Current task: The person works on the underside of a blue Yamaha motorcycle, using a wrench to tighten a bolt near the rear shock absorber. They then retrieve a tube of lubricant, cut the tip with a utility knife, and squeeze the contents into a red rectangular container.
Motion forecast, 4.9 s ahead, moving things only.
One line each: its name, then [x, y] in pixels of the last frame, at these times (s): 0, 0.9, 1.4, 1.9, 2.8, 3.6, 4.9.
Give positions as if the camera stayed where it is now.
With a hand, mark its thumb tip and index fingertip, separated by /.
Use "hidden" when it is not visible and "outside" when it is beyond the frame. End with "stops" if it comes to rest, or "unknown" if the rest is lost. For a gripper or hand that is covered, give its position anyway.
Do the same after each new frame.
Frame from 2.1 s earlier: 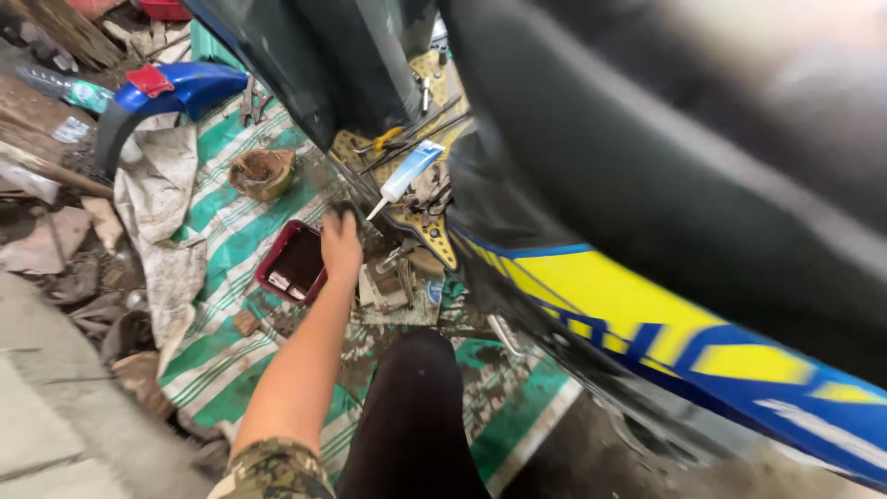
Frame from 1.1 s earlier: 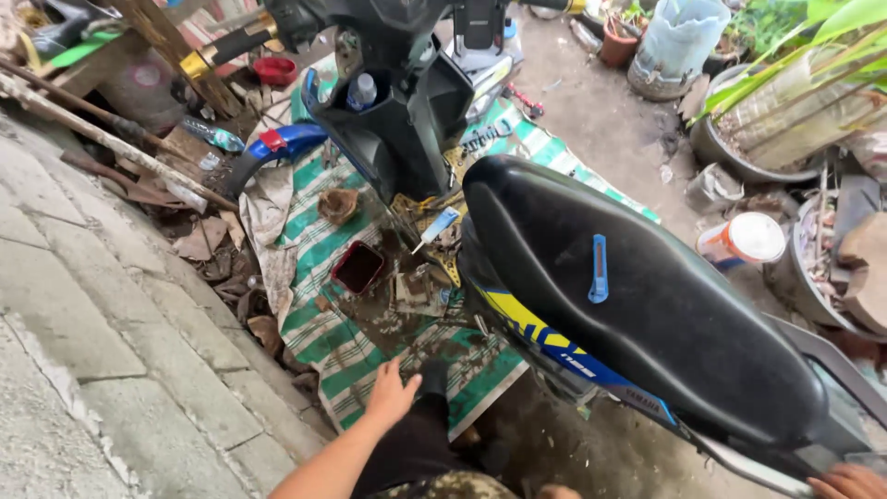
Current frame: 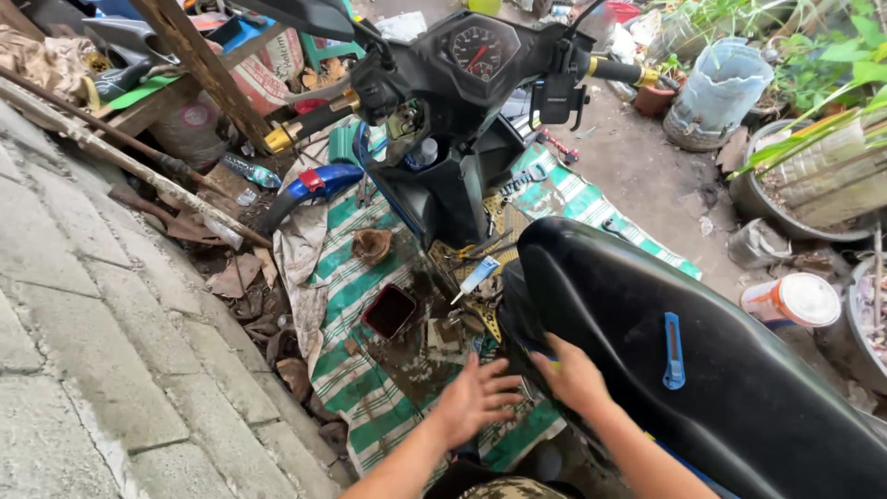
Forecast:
blue utility knife: [674, 351] [651, 320] [485, 389] [445, 357] [507, 253] stops
dirty beige rag: [488, 288] [488, 288] [488, 288] [488, 288] [493, 258] [495, 369] [477, 446]
left hand: [469, 352]/[507, 363] [422, 396]/[416, 394] [476, 380]/[491, 380] [453, 369]/[453, 372] [500, 283]/[498, 277] [496, 381]/[497, 366] [448, 386]/[467, 399]
right hand: [538, 359]/[549, 337] [643, 333]/[659, 324] [497, 410]/[488, 393] [568, 303]/[565, 288] [598, 244]/[602, 223] [522, 342]/[496, 363] [493, 432]/[477, 403]

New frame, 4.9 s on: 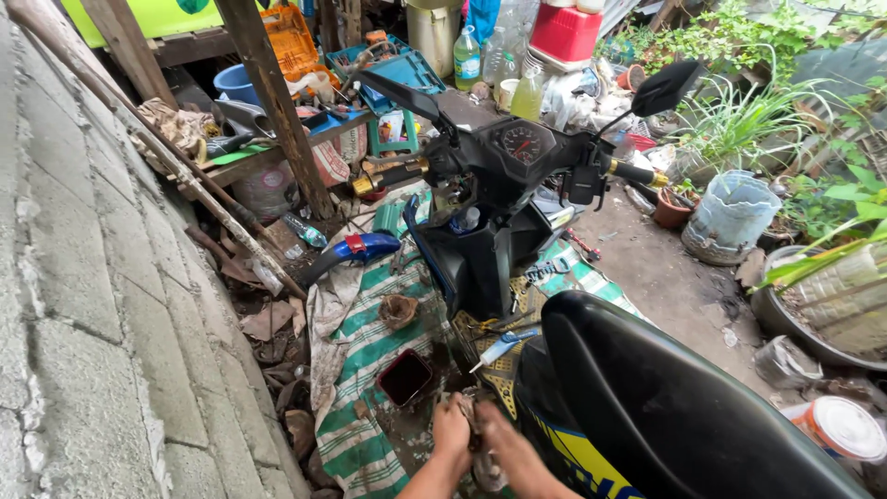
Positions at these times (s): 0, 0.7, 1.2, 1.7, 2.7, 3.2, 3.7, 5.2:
blue utility knife: [520, 334] [520, 334] [520, 334] [520, 334] [520, 334] [520, 334] [520, 334] [545, 307]
blue and white lubricant tube: [496, 351] [496, 351] [496, 351] [496, 351] [496, 351] [496, 351] [500, 332] [452, 420]
dirty beige rag: [475, 432] [478, 417] [480, 407] [500, 366] [521, 322] [532, 314] [526, 322] [526, 322]
left hand: [455, 396]/[470, 411] [456, 415]/[474, 414] [475, 396]/[487, 399] [469, 394]/[469, 402] [478, 442]/[478, 446] [479, 446]/[478, 443] [473, 435]/[472, 431] [454, 414]/[454, 410]
right hand: [490, 424]/[479, 406] [471, 419]/[467, 416] [478, 423]/[482, 400] [487, 428]/[485, 429] [515, 341]/[521, 341] [521, 333]/[511, 315] [510, 334]/[496, 317] [536, 308]/[542, 302]

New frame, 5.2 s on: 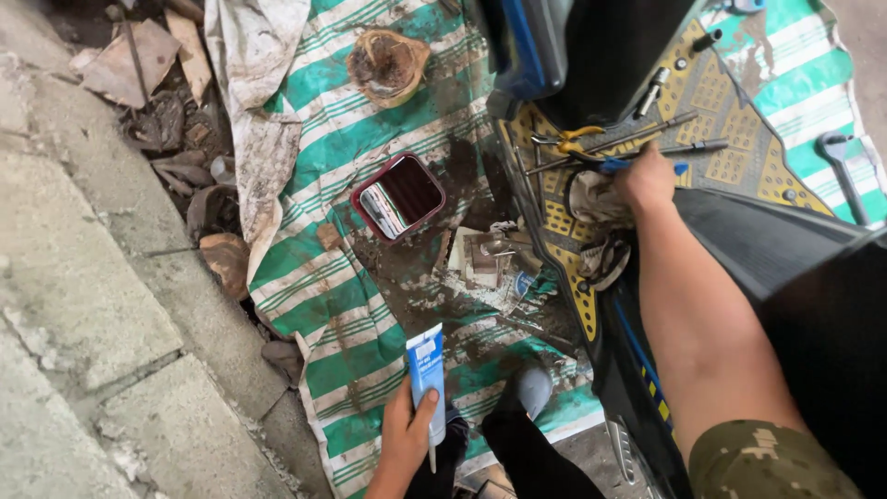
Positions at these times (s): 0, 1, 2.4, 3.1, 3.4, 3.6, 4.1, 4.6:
blue utility knife: [640, 166] [640, 137] [414, 203] [387, 175] [395, 171] [408, 172] [357, 191] [353, 188]
blue and white lubricant tube: [428, 385] [331, 348] [296, 188] [317, 176] [317, 172] [316, 173] [319, 170] [325, 172]
left hand: [433, 395]/[434, 374] [334, 338]/[341, 317] [311, 182]/[314, 189] [326, 168]/[326, 172] [330, 169]/[326, 170] [328, 168]/[328, 170] [329, 171]/[329, 171] [334, 175]/[333, 181]
right hand: [626, 169]/[644, 158] [633, 141]/[640, 133] [421, 233]/[412, 227] [399, 203]/[384, 169] [405, 171]/[396, 172] [418, 169]/[415, 173] [361, 204]/[364, 187] [359, 203]/[363, 182]

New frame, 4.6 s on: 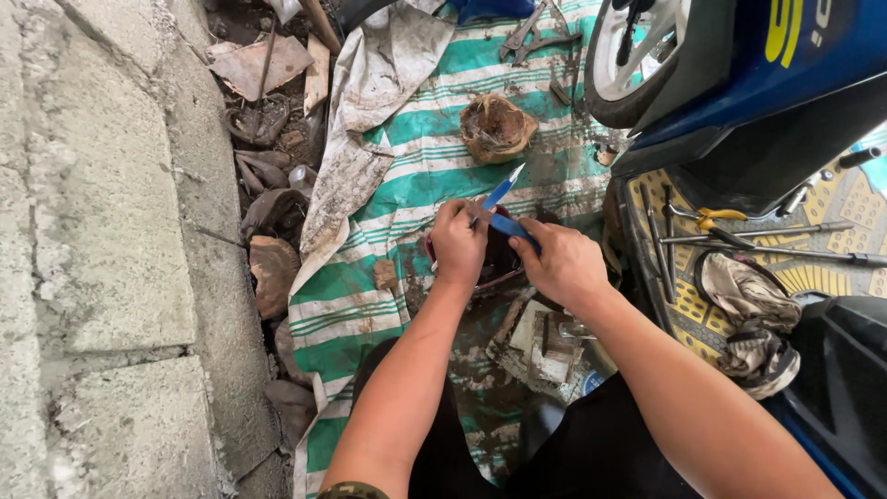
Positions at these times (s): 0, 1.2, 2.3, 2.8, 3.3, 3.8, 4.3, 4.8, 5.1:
blue utility knife: [510, 227] [510, 229] [511, 223] [514, 224] [516, 224] [527, 218] stops
left hand: [489, 209]/[484, 216] [479, 209]/[481, 218] [484, 214]/[481, 223] [482, 213]/[480, 222] [492, 217]/[490, 224] [482, 209]/[477, 217] [487, 211]/[479, 214] [481, 215]/[469, 185] [486, 208]/[484, 192]
right hand: [517, 243]/[523, 224] [514, 243]/[520, 223] [519, 238]/[524, 224] [520, 238]/[526, 226] [522, 236]/[526, 228] [536, 231]/[539, 221] stops

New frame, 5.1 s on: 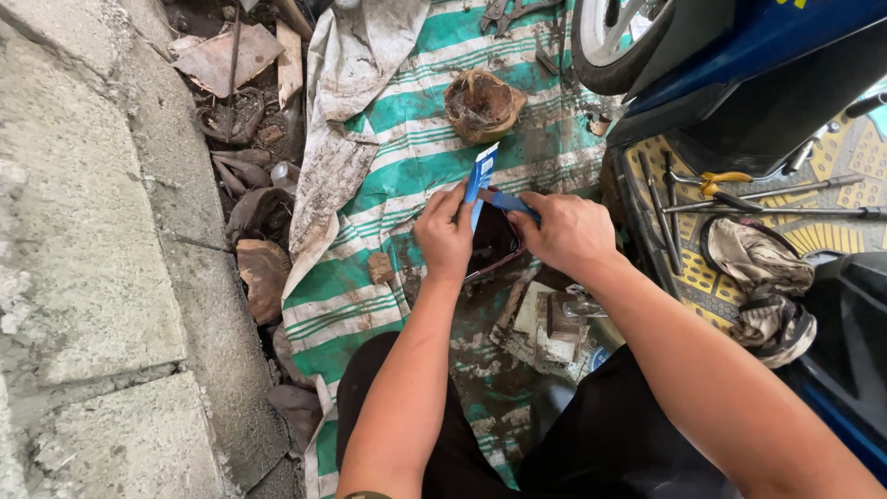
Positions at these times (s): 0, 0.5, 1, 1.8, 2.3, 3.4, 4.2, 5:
blue utility knife: [513, 204] [520, 194] [518, 190] [525, 189] [530, 190] [592, 220] [737, 219] [727, 239]
blue and white lubricant tube: [477, 190] [482, 198] [482, 190] [485, 193] [487, 200] [459, 197] [457, 199] [475, 198]
flat blue tube end piece: hidden hidden hidden hidden hidden [436, 155] [438, 156] [462, 160]
left hand: [474, 196]/[471, 180] [472, 193]/[472, 179] [504, 206]/[462, 166] [485, 186]/[476, 186] [487, 188]/[478, 191] [438, 173]/[428, 164] [438, 176]/[430, 163] [458, 179]/[446, 160]
right hand: [520, 217]/[527, 199] [527, 210]/[533, 198] [524, 206]/[533, 183] [530, 204]/[537, 185] [537, 205]/[543, 189] [595, 218]/[588, 202] [726, 216]/[754, 221] [466, 229]/[478, 211]

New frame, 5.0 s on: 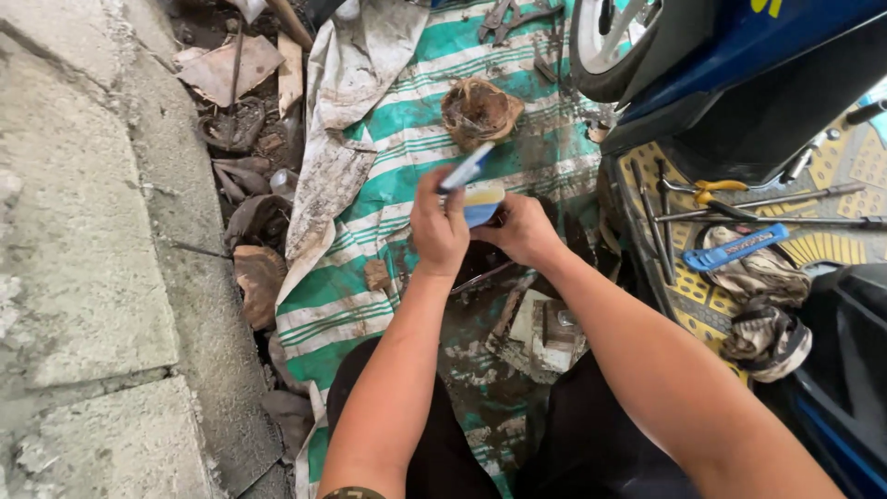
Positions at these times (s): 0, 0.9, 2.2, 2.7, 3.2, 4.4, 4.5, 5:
blue and white lubricant tube: [480, 205] [493, 214] [507, 198] [510, 199] [510, 199] [505, 196] [504, 191] [557, 98]
flat blue tube end piece: [466, 168] [353, 241] [355, 264] [359, 243] stops
red rectangular container: [478, 252] [478, 252] [478, 252] [478, 252] [470, 246] [466, 246] [465, 244] [457, 251]
left hand: [462, 187]/[450, 168] [358, 252]/[348, 251] [358, 269]/[348, 269] [428, 271]/[422, 278] [443, 268]/[433, 272] [449, 288]/[417, 267] [450, 291]/[417, 270] [430, 347]/[375, 302]
right hand: [471, 236]/[482, 218] [490, 227]/[474, 204] [477, 222]/[490, 201] [481, 226]/[494, 195] [479, 227]/[494, 201] [472, 223]/[483, 189] [470, 223]/[480, 185] [462, 206]/[480, 91]

